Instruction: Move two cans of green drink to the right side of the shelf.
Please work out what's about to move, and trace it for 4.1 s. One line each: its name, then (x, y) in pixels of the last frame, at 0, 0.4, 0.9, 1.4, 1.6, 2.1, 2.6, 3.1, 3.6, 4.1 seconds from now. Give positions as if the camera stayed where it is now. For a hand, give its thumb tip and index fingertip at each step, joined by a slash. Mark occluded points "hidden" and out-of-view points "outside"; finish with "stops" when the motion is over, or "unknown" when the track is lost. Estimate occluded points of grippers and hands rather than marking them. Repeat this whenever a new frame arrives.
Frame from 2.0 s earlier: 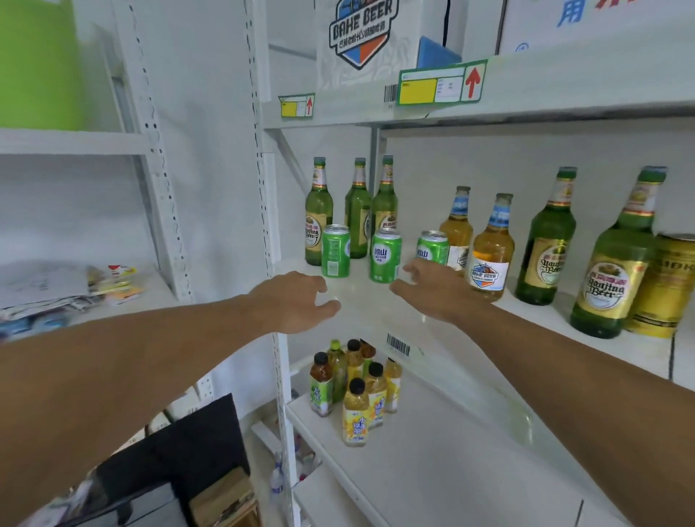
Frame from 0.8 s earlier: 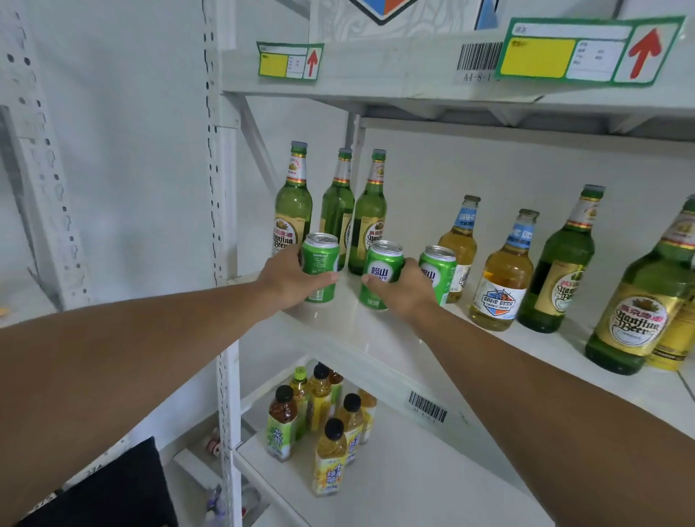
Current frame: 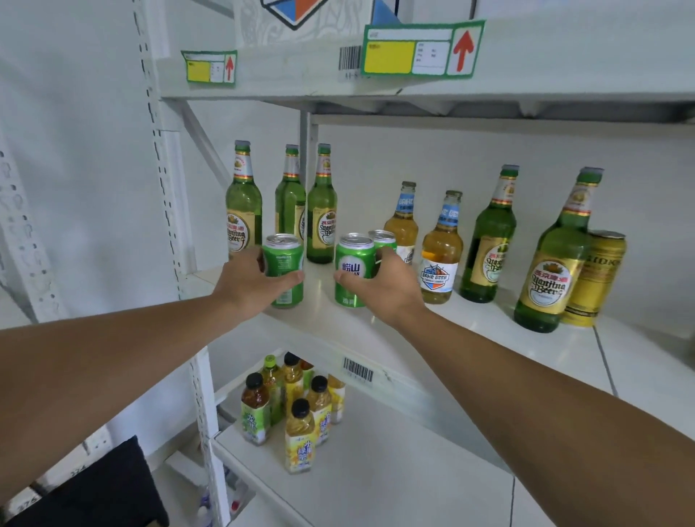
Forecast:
green drink can: (283, 269) (333, 286) (545, 348) outside outside outside outside outside stops
green drink can: (354, 269) (441, 300) outside outside outside outside outside outside outside outside
left hand: (302, 272)/(284, 259) (355, 292)/(340, 273) (587, 368)/(550, 324) outside outside outside outside outside outside outside
right hand: (336, 270)/(363, 260) (418, 301)/(452, 290) outside outside outside outside outside outside outside outside

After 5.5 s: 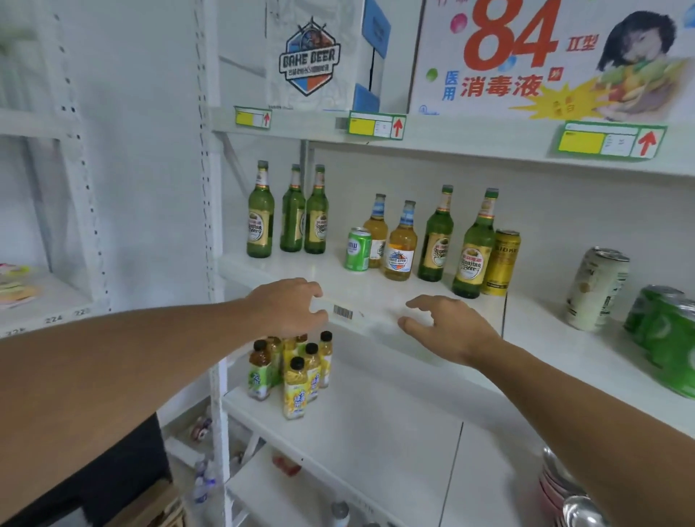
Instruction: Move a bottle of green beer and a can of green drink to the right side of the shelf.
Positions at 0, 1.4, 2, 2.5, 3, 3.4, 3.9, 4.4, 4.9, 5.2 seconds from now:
green drink can: (357, 250) (358, 249) (357, 248) (377, 262) (506, 309) (662, 355) outside outside outside outside
green beer bottle: (260, 215) (259, 209) (268, 214) (309, 225) (396, 241) (530, 271) (576, 285) (554, 278) (541, 269) (544, 270)
left hand: (327, 309)/(321, 290) (274, 230)/(244, 214) (286, 231)/(266, 229) (325, 245)/(311, 241) (415, 267)/(401, 255) (541, 299)/(517, 285) (581, 311)/(559, 295) (565, 305)/(539, 286) (558, 298)/(529, 280) (559, 298)/(533, 281)
right hand: (397, 316)/(405, 303) (343, 245)/(370, 243) (345, 243)/(363, 240) (365, 258)/(387, 251) (491, 301)/(526, 297) (643, 346)/(689, 341) outside outside (636, 320)/(644, 300) (588, 327)/(604, 311)

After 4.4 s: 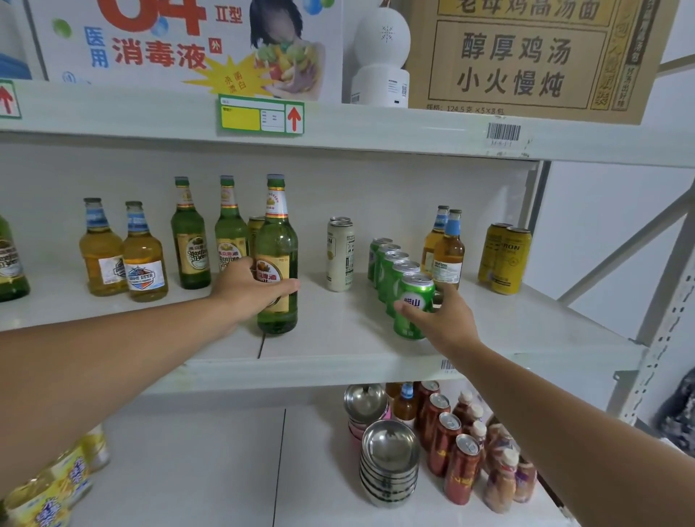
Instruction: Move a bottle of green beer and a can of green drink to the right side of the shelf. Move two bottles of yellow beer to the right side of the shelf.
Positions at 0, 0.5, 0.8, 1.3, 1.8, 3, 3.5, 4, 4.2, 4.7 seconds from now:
green beer bottle: (276, 260) (273, 252) (284, 251) (299, 243) (303, 237) stops
left hand: (300, 281)/(279, 268) (297, 274)/(276, 263) (305, 272)/(285, 262) (316, 261)/(299, 255) (319, 255)/(300, 249) (252, 284)/(245, 276) (171, 296)/(157, 279) (81, 333)/(54, 311) (34, 333)/(12, 312) outside
right hand: (397, 304)/(426, 285) (343, 279)/(350, 259) (326, 293)/(339, 274) (336, 286)/(346, 274) (340, 288)/(347, 280) (304, 291)/(320, 274) (284, 297)/(298, 275) (229, 315)/(243, 293) (190, 308)/(210, 287) (114, 287)/(148, 272)

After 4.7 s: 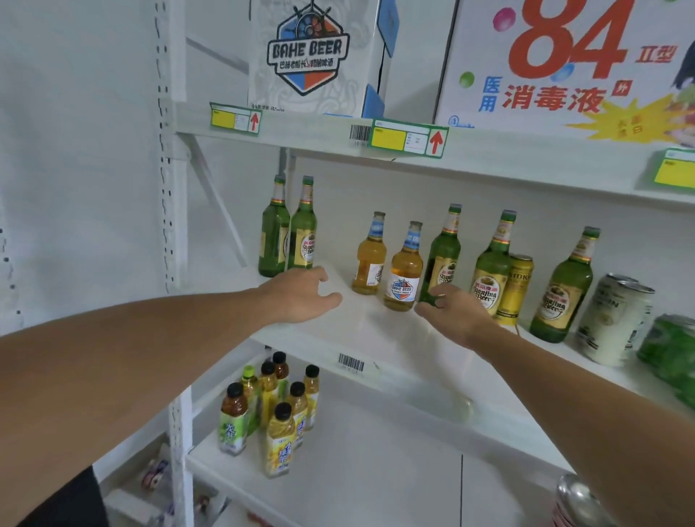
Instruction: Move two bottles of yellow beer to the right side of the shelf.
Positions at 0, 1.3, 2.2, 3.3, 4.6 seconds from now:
yellow beer bottle with blue neck label: (370, 256) (369, 256) (365, 278) outside outside
yellow beer bottle with blue neck label: (406, 269) (407, 269) (448, 292) outside outside
left hand: (342, 294)/(324, 276) (383, 273)/(365, 267) (380, 302)/(363, 280) outside outside
right hand: (415, 302)/(431, 292) (392, 274)/(411, 266) (428, 300)/(455, 286) outside outside

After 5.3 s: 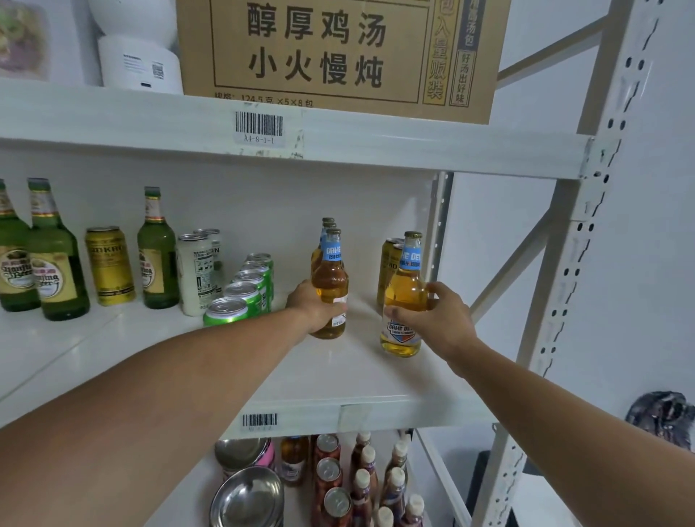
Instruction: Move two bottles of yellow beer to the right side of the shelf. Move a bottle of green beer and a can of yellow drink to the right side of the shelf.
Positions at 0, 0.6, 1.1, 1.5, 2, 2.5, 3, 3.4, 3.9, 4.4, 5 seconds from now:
yellow beer bottle with blue neck label: (405, 298) (374, 302) (338, 301) stops
green beer bottle: (54, 255) (54, 255) (54, 255) (54, 255) (54, 255) (54, 255) (54, 255) (54, 255) (54, 255) (61, 253) (39, 255)
left hand: (351, 308)/(330, 292) (329, 327)/(324, 314) (293, 352)/(295, 333) (282, 367)/(281, 337) (211, 401)/(216, 385) outside outside outside (32, 284)/(26, 273) (78, 272)/(58, 257) (63, 275)/(52, 258)
right hand: (387, 310)/(420, 284) (353, 314)/(383, 291) (317, 316)/(349, 292) (309, 317)/(342, 293) (327, 344)/(347, 328) (78, 449)/(118, 406) outside/(14, 362) (56, 327)/(92, 306) (66, 291)/(116, 274) (75, 273)/(128, 250) (85, 272)/(118, 258)

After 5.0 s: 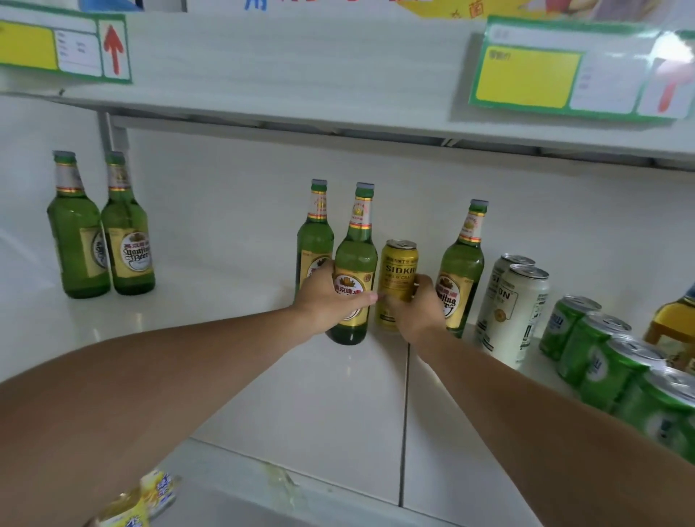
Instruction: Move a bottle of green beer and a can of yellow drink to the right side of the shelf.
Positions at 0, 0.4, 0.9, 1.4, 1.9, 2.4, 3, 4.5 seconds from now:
green beer bottle: (354, 268) (335, 278) (348, 315) (464, 455) outside outside outside outside
tall yellow drink can: (397, 284) (401, 300) (476, 350) outside hidden hidden outside outside
left hand: (380, 297)/(356, 271) (361, 313)/(342, 279) (386, 364)/(357, 314) outside/(460, 438) outside unknown
right hand: (383, 290)/(406, 276) (383, 305)/(413, 290) (452, 368)/(488, 331) outside unknown

